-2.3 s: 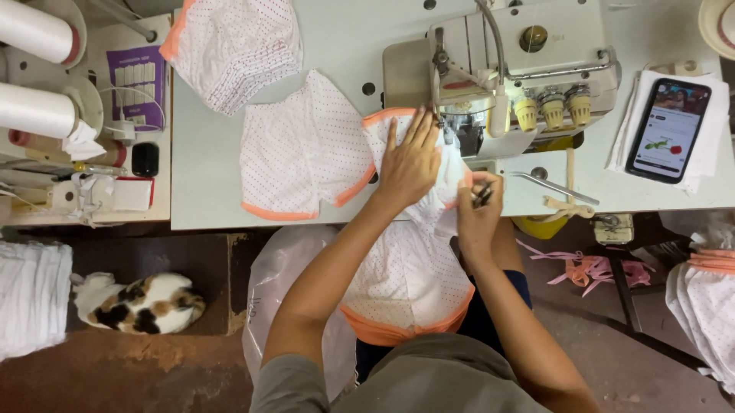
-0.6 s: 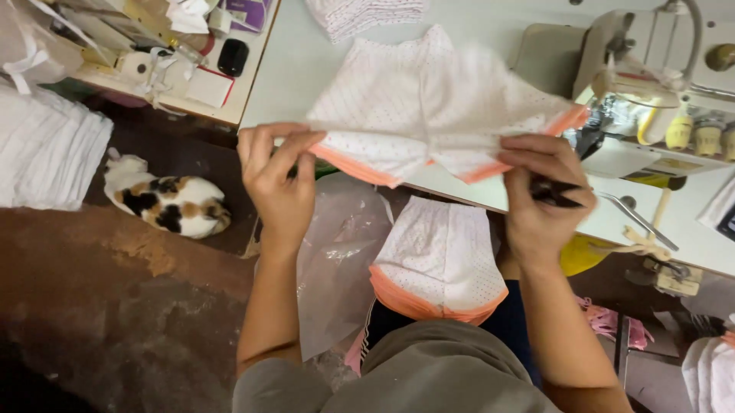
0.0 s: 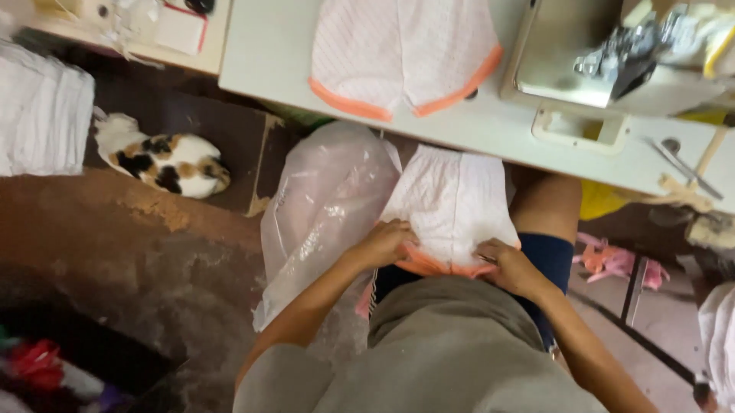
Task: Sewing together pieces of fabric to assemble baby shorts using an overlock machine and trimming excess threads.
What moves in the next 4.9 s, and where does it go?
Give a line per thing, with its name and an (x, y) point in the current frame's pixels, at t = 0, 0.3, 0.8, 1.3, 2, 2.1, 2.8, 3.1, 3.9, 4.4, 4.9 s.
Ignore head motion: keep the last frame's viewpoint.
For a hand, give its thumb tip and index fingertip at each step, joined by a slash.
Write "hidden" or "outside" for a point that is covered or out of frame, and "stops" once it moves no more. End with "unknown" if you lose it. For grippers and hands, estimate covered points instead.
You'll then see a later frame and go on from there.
black thread snips: (485, 257) (512, 242) (490, 212) (492, 230) (501, 212) (526, 205) (692, 181) (712, 179) (654, 153) (654, 144) (645, 139)
white dotted shorts with orange trim: (450, 212) (452, 210) (459, 187) (454, 203) (457, 196) (463, 189) (535, 179) (536, 172) (532, 127) (526, 121) (527, 121)
left hand: (409, 256)/(414, 247) (415, 243)/(418, 239) (442, 196)/(443, 192) (438, 222)/(442, 215) (433, 215)/(438, 210) (447, 200)/(455, 195) (543, 161)/(542, 153) (624, 105)/(621, 97) (576, 86)/(605, 57) (587, 19)/(599, 15) (607, 91)/(611, 89)
right hand: (479, 272)/(473, 258) (501, 255)/(493, 253) (479, 218)/(479, 211) (474, 243)/(475, 236) (482, 223)/(481, 213) (503, 216)/(501, 205) (617, 180)/(628, 182) (629, 170)/(648, 167) (619, 129)/(624, 128) (625, 116)/(630, 143) (629, 107)/(616, 120)

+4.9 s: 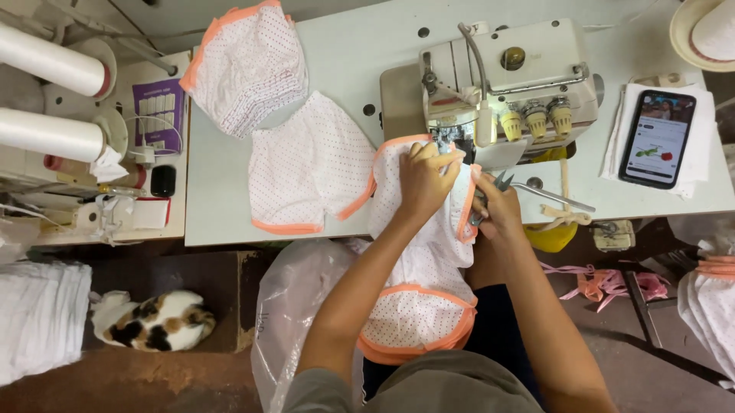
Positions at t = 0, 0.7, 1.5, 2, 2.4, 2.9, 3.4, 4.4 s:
black thread snips: (497, 187) (486, 189) (494, 199) (480, 187) (484, 189) (414, 172) (444, 211) (410, 200)
white dotted shorts with orange trim: (427, 195) (393, 120) (393, 122) (415, 190) (410, 184) (396, 151) (408, 198) (311, 204)
left hand: (452, 164)/(455, 162) (435, 199)/(449, 167) (392, 145)/(374, 137) (388, 198)/(391, 200) (430, 167)/(433, 142) (419, 132)/(427, 109) (405, 176)/(392, 145) (197, 235)/(201, 228)
right hand: (473, 170)/(473, 180) (456, 183)/(454, 184) (464, 182)/(471, 204) (457, 176)/(448, 188) (455, 185)/(458, 186) (417, 176)/(409, 169) (433, 220)/(432, 199) (362, 191)/(351, 188)

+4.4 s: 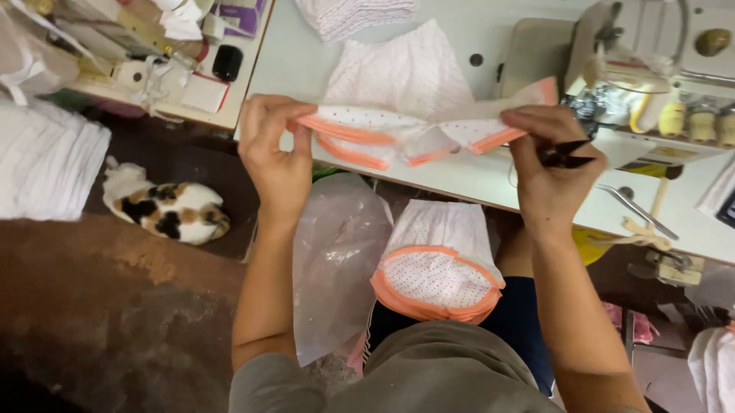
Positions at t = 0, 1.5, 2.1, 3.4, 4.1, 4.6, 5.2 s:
black thread snips: (565, 155) (483, 270) (493, 236) (479, 218) (506, 228) (601, 224) (587, 202)
white dotted shorts with orange trim: (431, 128) (427, 88) stops
white dotted shorts with orange trim: (439, 262) (443, 259) (442, 257) (444, 239) (453, 243) (497, 225) (496, 179)
left hand: (310, 118)/(325, 109) (425, 242)/(434, 237) (425, 223)/(425, 215) (433, 218)/(428, 217) (445, 217)/(445, 213) (508, 194)/(506, 185) (548, 156)/(552, 143)
right hand: (504, 130)/(500, 122) (473, 268)/(471, 264) (479, 238)/(481, 235) (466, 223)/(464, 217) (485, 230)/(484, 225) (550, 216)/(559, 216) (558, 182)/(562, 182)

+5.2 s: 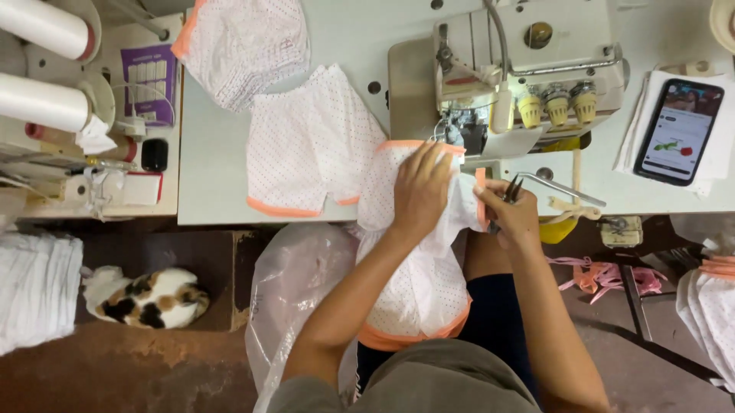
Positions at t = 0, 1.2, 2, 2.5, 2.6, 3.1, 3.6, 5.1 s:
black thread snips: (509, 195) (501, 180) (490, 179) (482, 166) (484, 172) (493, 188) (473, 181) (444, 160)
white dotted shorts with orange trim: (425, 195) (431, 185) (377, 124) (402, 106) (401, 104) (403, 100) (416, 163) (423, 200)
left hand: (452, 167)/(450, 154) (419, 142)/(419, 149) (433, 199)/(428, 155) (390, 167)/(413, 142) (390, 160)/(409, 132) (375, 108)/(377, 98) (417, 161)/(429, 153) (408, 168)/(403, 169)
right hand: (476, 185)/(483, 182) (471, 168)/(475, 168) (464, 170)/(463, 171) (456, 151)/(459, 167) (458, 154)/(461, 173) (477, 165)/(467, 187) (440, 171)/(449, 174) (447, 168)/(440, 157)

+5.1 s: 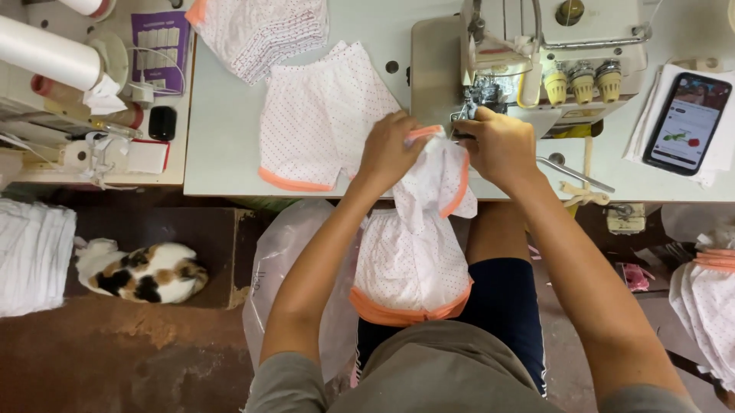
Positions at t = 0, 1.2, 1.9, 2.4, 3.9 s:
black thread snips: (462, 134) (395, 186) (451, 294) (436, 233) (528, 178)
white dotted shorts with orange trim: (434, 178) (324, 118) stops
white dotted shorts with orange trim: (411, 273) (411, 273) (410, 259) (406, 241) (433, 172)
left hand: (427, 140)/(422, 141) (277, 197)/(284, 174) (397, 315)/(396, 306) (387, 246)/(385, 246) (475, 149)/(472, 132)
right hand: (464, 143)/(458, 132) (384, 184)/(377, 173) (441, 303)/(436, 296) (430, 242)/(428, 237) (492, 167)/(499, 163)

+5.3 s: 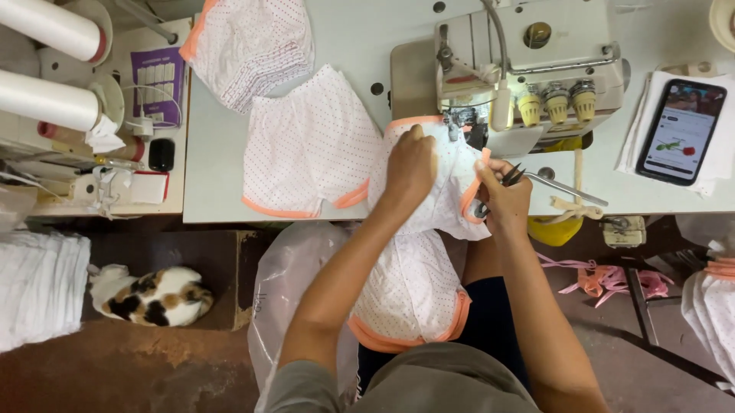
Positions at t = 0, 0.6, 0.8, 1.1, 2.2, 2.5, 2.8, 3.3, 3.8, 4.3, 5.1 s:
black thread snips: (508, 179) (504, 178) (504, 178) (504, 175) (482, 170) (501, 194) (495, 190) (475, 187) (458, 184) (443, 216) (461, 232)
white dotted shorts with orange trim: (436, 181) (439, 183) (439, 181) (425, 179) (403, 99) (401, 104) (388, 92) (419, 170) (427, 161) (414, 179) (392, 269)
left hand: (433, 155)/(434, 153) (443, 138)/(438, 129) (428, 142)/(432, 138) (465, 148)/(475, 141) (393, 161)/(414, 140) (401, 123)/(378, 119) (401, 137)/(399, 142) (436, 156)/(443, 132) (441, 143)/(440, 121) (408, 162)/(406, 130) (374, 246)/(385, 234)
right hand: (479, 166)/(481, 167) (475, 166)/(473, 170) (477, 166)/(474, 172) (476, 164)/(473, 169) (455, 149)/(454, 171) (475, 176)/(473, 197) (476, 169)/(463, 181) (446, 178)/(450, 182) (443, 171)/(447, 162) (434, 223)/(435, 206) (437, 251)/(439, 234)

